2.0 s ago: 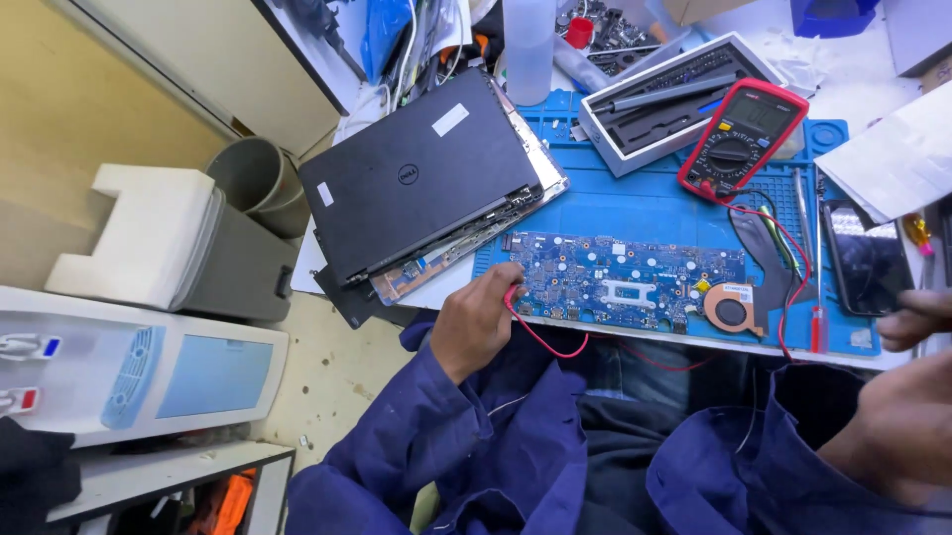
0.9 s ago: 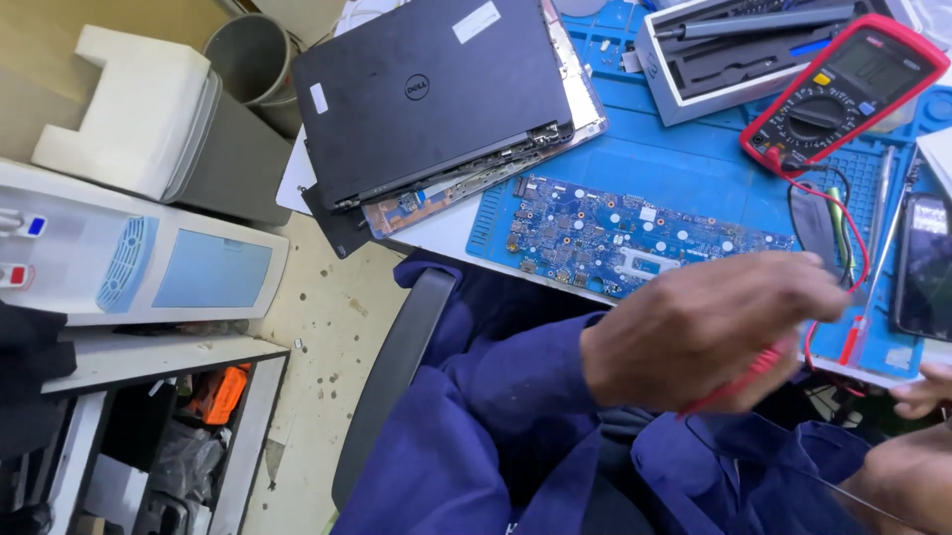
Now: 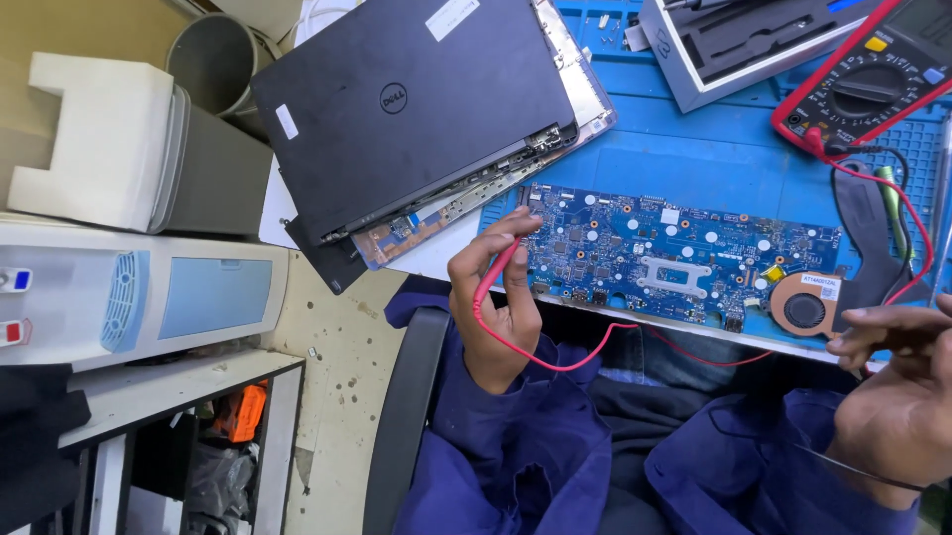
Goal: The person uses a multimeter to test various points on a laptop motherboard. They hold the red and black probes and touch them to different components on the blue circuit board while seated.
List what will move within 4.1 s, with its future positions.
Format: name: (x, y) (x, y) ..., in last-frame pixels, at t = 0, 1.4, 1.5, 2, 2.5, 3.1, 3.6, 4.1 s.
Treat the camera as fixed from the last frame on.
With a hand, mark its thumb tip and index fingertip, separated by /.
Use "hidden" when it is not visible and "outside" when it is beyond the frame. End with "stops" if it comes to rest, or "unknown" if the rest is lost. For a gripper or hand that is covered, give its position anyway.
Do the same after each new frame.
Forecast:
red multimeter probe: (497, 269) (533, 236) (524, 239) (525, 244) (536, 231) (530, 234) (535, 227) (514, 215)
black multimeter probe: (910, 321) (853, 318) (857, 315) (873, 329) (886, 340) (916, 340) (924, 344) (948, 352)
blue laptop motherboard with fan: (678, 260) (674, 256) (670, 256) (669, 257) (678, 257) (681, 258) (703, 257) (710, 255)
left hand: (520, 254)/(510, 243) (552, 232)/(561, 219) (547, 233)/(554, 219) (545, 238)/(557, 226) (552, 228)/(563, 215) (546, 232)/(552, 218) (551, 226)/(556, 210) (530, 210)/(528, 200)
right hand: outside/(932, 294) (787, 295)/(821, 272) (796, 293)/(826, 275) (828, 278)/(843, 286) (845, 291)/(860, 292) (874, 292)/(883, 296) (891, 293)/(908, 295) (907, 302)/(916, 306)

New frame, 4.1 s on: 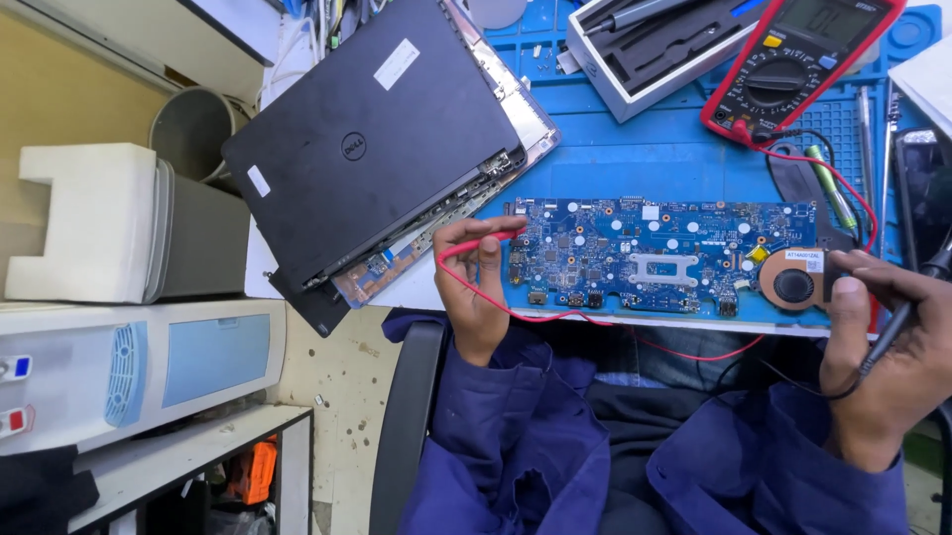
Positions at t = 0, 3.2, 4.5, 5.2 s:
black multimeter probe: (901, 317) hidden (742, 220) (815, 249)
right hand: (855, 274)/(865, 276) (871, 263)/(832, 213) (677, 204)/(676, 215) (754, 223)/(766, 225)

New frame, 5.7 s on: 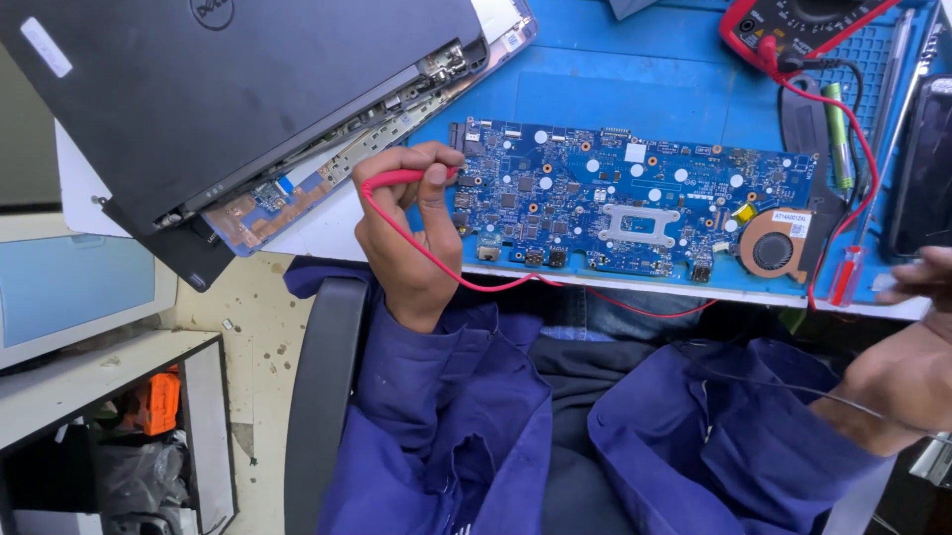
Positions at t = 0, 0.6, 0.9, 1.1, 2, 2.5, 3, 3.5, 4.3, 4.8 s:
black multimeter probe: (846, 262) (836, 298) (837, 295) (832, 310) (801, 284) (811, 254) (809, 253) stops
right hand: outside/(927, 262) (741, 274)/(811, 257) (744, 266)/(812, 262) (736, 272)/(808, 270) (730, 237)/(746, 223) (740, 239)/(740, 238) stops

